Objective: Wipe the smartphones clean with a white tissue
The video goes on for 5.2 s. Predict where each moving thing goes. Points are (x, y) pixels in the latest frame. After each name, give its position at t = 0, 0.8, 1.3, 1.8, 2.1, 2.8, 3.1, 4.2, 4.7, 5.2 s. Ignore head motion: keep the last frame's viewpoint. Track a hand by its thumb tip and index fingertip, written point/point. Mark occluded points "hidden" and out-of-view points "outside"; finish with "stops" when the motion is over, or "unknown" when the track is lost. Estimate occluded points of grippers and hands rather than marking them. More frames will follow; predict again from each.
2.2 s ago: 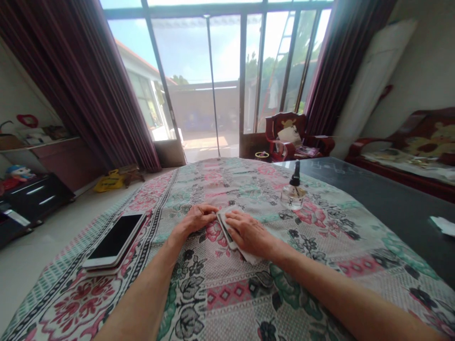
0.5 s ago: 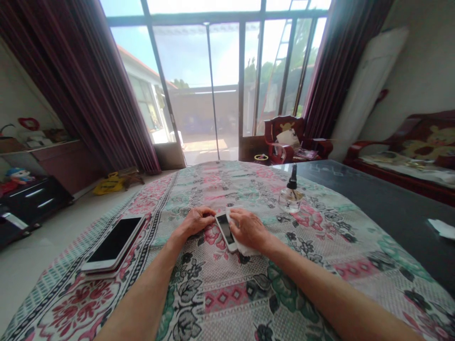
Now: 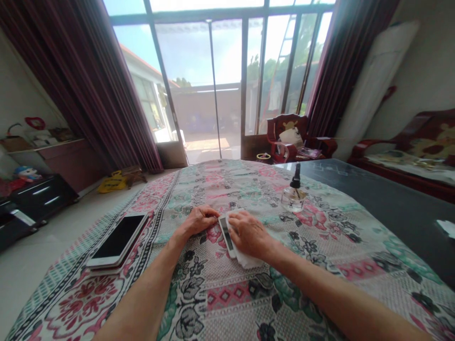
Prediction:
right hand: (230, 229)/(230, 233) (226, 229)/(225, 231) (223, 233)/(221, 235) (228, 235)/(225, 233) (232, 229)/(230, 229) (236, 225)/(232, 219) (236, 225)/(232, 219) (233, 228)/(229, 224) (235, 228)/(230, 223) (231, 232)/(226, 228)

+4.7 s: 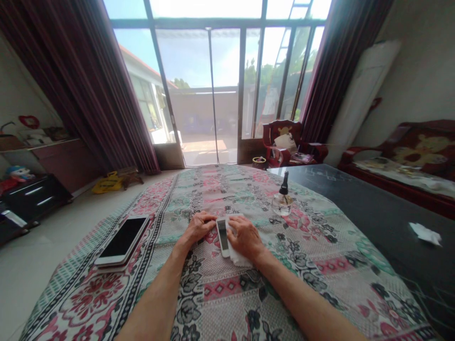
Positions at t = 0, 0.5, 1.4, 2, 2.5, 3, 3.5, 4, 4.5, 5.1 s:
small white smartphone: (224, 238) (223, 239) (224, 239) (225, 237) (224, 237) (224, 236) (224, 233) (225, 228) stops
white tissue: (237, 249) (234, 253) (234, 253) (236, 245) (235, 243) (237, 243) (240, 244) (238, 239) stops
left hand: (215, 222)/(219, 220) (215, 222)/(218, 221) (215, 223)/(219, 221) (215, 223)/(219, 222) (223, 262)/(223, 228) (219, 260)/(220, 224) (210, 246)/(216, 234) (211, 241)/(214, 234) stops
right hand: (229, 230)/(225, 225) (225, 233)/(221, 230) (224, 232)/(220, 230) (227, 227)/(222, 221) (228, 225)/(224, 219) (230, 224)/(227, 219) (239, 222)/(237, 219) (238, 217)/(235, 214) (229, 221)/(226, 221) (233, 220)/(229, 220)

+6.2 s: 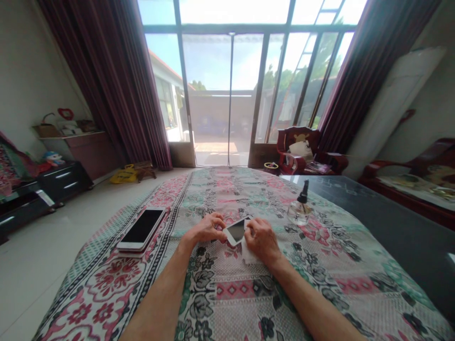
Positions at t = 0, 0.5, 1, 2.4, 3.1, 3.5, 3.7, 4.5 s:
left hand: (224, 239)/(226, 232) (224, 240)/(226, 234) (223, 240)/(226, 233) (222, 239)/(226, 232) (223, 238)/(226, 232) (225, 233)/(227, 228) (225, 230)/(228, 226) (226, 231)/(230, 223)
right hand: (250, 228)/(246, 229) (238, 233)/(233, 233) (238, 234)/(232, 232) (235, 237)/(229, 237) (234, 238)/(234, 239) (237, 236)/(235, 235) (234, 240)/(232, 237) (247, 229)/(243, 228)

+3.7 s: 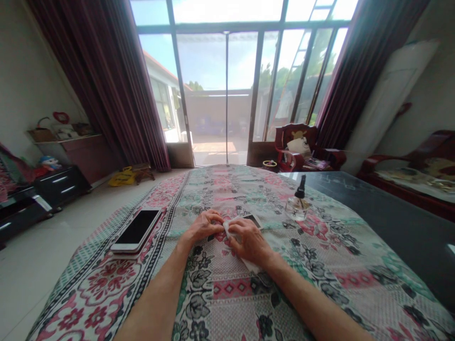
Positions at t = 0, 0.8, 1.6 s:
white tissue: (244, 252) (252, 249) (244, 248)
left hand: (223, 229)/(225, 224) (224, 230)/(228, 221) (227, 240)/(230, 220)
right hand: (232, 238)/(229, 235) (245, 226)/(241, 226) (236, 233)/(233, 236)

